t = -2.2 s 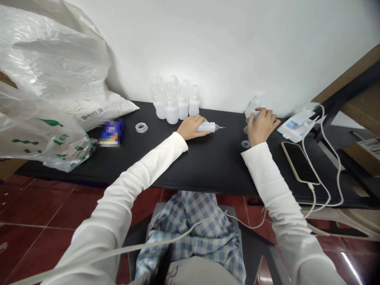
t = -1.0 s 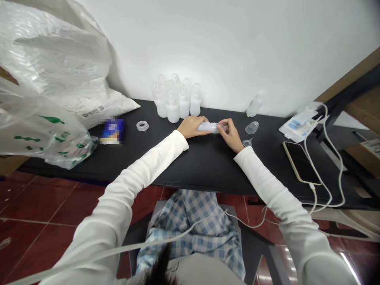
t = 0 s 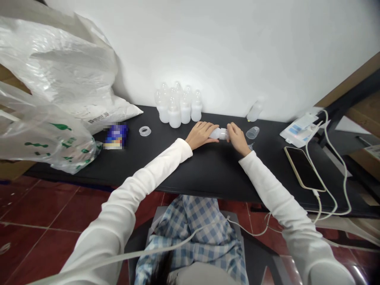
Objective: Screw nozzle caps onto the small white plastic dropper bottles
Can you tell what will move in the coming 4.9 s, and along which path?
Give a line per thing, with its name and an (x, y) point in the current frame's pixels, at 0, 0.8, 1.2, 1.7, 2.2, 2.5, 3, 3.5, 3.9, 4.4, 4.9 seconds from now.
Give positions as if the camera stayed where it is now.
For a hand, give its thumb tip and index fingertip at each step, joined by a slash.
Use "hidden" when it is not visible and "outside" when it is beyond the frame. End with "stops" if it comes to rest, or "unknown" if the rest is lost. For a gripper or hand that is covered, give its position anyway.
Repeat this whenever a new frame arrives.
small white plastic bottle with nozzle: (214, 134) (208, 119) (202, 116) (197, 116) stops
clear plastic dome cap: (225, 135) (210, 106) (203, 102) (198, 97) stops
white plastic screw ring: (145, 131) (145, 131) (145, 131) (145, 131) (190, 138) (210, 129) (214, 134) stops
clear silicone nozzle: (251, 146) (251, 146) (246, 142) (242, 138) (215, 130) (223, 128) (215, 134) (214, 133) stops
left hand: (219, 141)/(217, 127) (210, 126)/(204, 121) (203, 122)/(198, 119) (180, 127)/(181, 122) (192, 140)/(191, 133) (206, 124)/(206, 127) (214, 128)/(210, 131) (215, 132)/(209, 130) (215, 133)/(211, 133) (215, 134)/(212, 133) (215, 132)/(214, 131)
right hand: (225, 122)/(228, 133) (236, 133)/(240, 146) (240, 137)/(242, 142) (243, 136)/(237, 135) (217, 131)/(213, 128) (226, 128)/(223, 124) (216, 132)/(217, 131) (214, 131)/(215, 130) (212, 132)/(215, 134) stops

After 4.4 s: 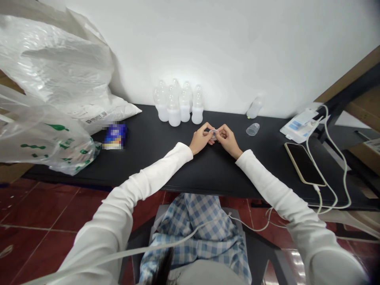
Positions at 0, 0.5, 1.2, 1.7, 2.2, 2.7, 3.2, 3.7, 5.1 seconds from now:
clear silicone nozzle: (214, 135) (214, 134) (214, 135) (214, 133) (213, 134) (214, 133) (215, 134) (217, 126) (221, 126)
left hand: (215, 132)/(213, 131) (216, 129)/(214, 129) (216, 131)/(214, 131) (217, 134)/(215, 129) (214, 135)/(210, 130) (215, 131)/(211, 130) (216, 133)/(212, 131) (215, 130)/(210, 126) (219, 122)/(218, 124)
right hand: (213, 131)/(217, 134) (214, 129)/(218, 132) (212, 131)/(218, 134) (213, 133)/(219, 133) (212, 133)/(220, 133) (213, 131)/(218, 132) (213, 130)/(221, 133) (221, 126)/(218, 127) (222, 126)/(221, 123)

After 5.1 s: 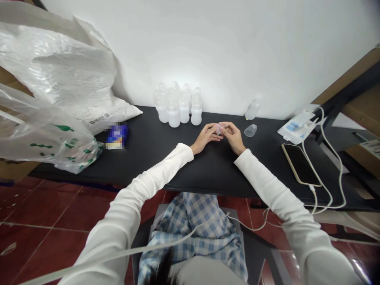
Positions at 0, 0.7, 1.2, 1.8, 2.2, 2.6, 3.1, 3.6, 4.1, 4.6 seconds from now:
white plastic screw ring: (218, 130) (259, 122) (260, 122) (224, 125) (219, 121) (219, 126) (216, 129) (213, 131) (214, 131) (216, 134)
clear silicone nozzle: (220, 127) hidden hidden (228, 125) (223, 122) (223, 124) (222, 129) (218, 132) (219, 131) (221, 134)
small white plastic bottle: (252, 109) (252, 109) (254, 107) (212, 119) (210, 120) (207, 130) (204, 131) (199, 131) (200, 131) (203, 133)
left hand: (218, 123)/(217, 125) (255, 114)/(259, 96) (256, 109)/(257, 101) (213, 123)/(210, 111) (213, 130)/(210, 112) (206, 137)/(209, 119) (205, 129)/(205, 128) (195, 122)/(200, 129) (195, 121)/(200, 128) (207, 131)/(207, 128)
right hand: (220, 127)/(220, 124) (273, 114)/(267, 123) (275, 115)/(267, 124) (228, 121)/(229, 124) (222, 117)/(223, 120) (224, 120)/(221, 122) (220, 133)/(221, 128) (214, 135)/(215, 127) (211, 136)/(213, 125) (219, 126)/(219, 122)

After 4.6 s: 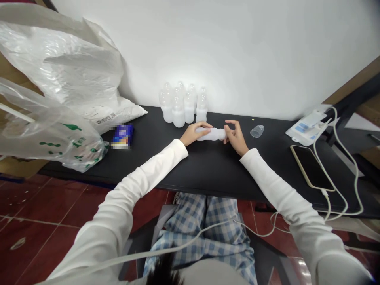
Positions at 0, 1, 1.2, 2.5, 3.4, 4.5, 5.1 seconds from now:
white plastic screw ring: (221, 135) (221, 130) (217, 122) (219, 134) (201, 111) (191, 111) (191, 111)
clear silicone nozzle: (226, 135) (224, 124) (223, 122) (223, 134) (203, 98) (191, 98) (191, 98)
small white plastic bottle: (208, 134) (212, 129) (205, 124) (205, 134) (199, 122) (191, 121) (191, 121)
clear plastic dome cap: (257, 131) (257, 131) (253, 127) (223, 133) (203, 98) (191, 98) (191, 98)
left hand: (213, 131)/(212, 128) (209, 132)/(215, 125) (206, 131)/(208, 119) (212, 133)/(211, 132) (202, 124)/(194, 117) (210, 137)/(212, 136) (210, 137)/(212, 136)
right hand: (224, 126)/(224, 123) (221, 130)/(222, 133) (245, 121)/(248, 121) (224, 125)/(224, 133) (217, 131)/(215, 133) (213, 138)/(212, 140) (213, 137)/(212, 140)

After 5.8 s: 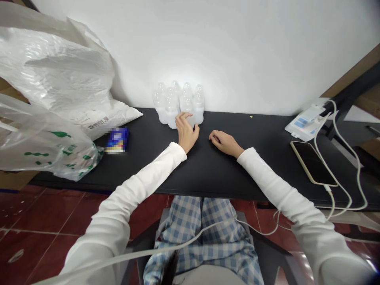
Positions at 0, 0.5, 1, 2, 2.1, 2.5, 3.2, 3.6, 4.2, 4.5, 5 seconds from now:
white plastic screw ring: (187, 110) (189, 112) (226, 128) (214, 128) (215, 128) (218, 129) (233, 116) (236, 130) stops
clear silicone nozzle: (186, 97) (188, 98) (232, 128) (220, 129) (221, 129) (224, 130) hidden hidden hidden (239, 129) (239, 129)
small white plastic bottle: (189, 121) (190, 121) (212, 130) (201, 126) (202, 126) (206, 128) (204, 122) (204, 116) (229, 116) (256, 110) (248, 110)
clear plastic dome cap: (186, 98) (188, 99) (233, 128) (222, 129) (222, 129) (225, 130) (237, 116) (239, 127) stops
left hand: (195, 125)/(192, 116) (194, 125)/(184, 116) (208, 137)/(213, 124) (194, 113)/(197, 125) (194, 113)/(197, 125) (199, 116)/(198, 126) (192, 112)/(195, 126) (198, 118)/(195, 121) (211, 138)/(210, 127) (209, 138)/(210, 131) (209, 139)/(211, 134)
right hand: (212, 139)/(210, 140) (212, 139)/(210, 140) (240, 116)/(225, 124) (217, 131)/(217, 128) (218, 131)/(217, 127) (225, 125)/(220, 130) (236, 122)/(233, 116) (232, 127)/(237, 122) (226, 121)/(234, 109) (249, 111)/(263, 106) (245, 119)/(252, 114)

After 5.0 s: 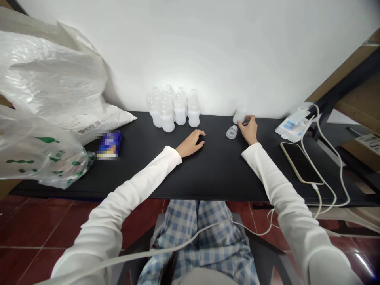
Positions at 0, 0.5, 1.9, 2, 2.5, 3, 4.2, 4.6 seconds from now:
white plastic screw ring: (230, 135) (230, 135) (211, 136) (210, 137) (207, 138) (209, 139) (211, 137) (209, 135)
clear plastic dome cap: (232, 131) (232, 131) (214, 136) (213, 137) (211, 138) (212, 139) stops
left hand: (203, 142)/(205, 137) (203, 142)/(205, 137) (209, 141)/(208, 141) (208, 142)/(206, 141) (207, 138)/(202, 141) (210, 138)/(204, 141) (207, 143)/(207, 143) (206, 142)/(203, 141)
right hand: (237, 122)/(244, 117) (240, 120)/(238, 121) (215, 126)/(217, 133) (214, 127)/(216, 134) (211, 129)/(215, 136) (210, 135)/(215, 139) (217, 128)/(220, 135) (214, 127)/(220, 134)

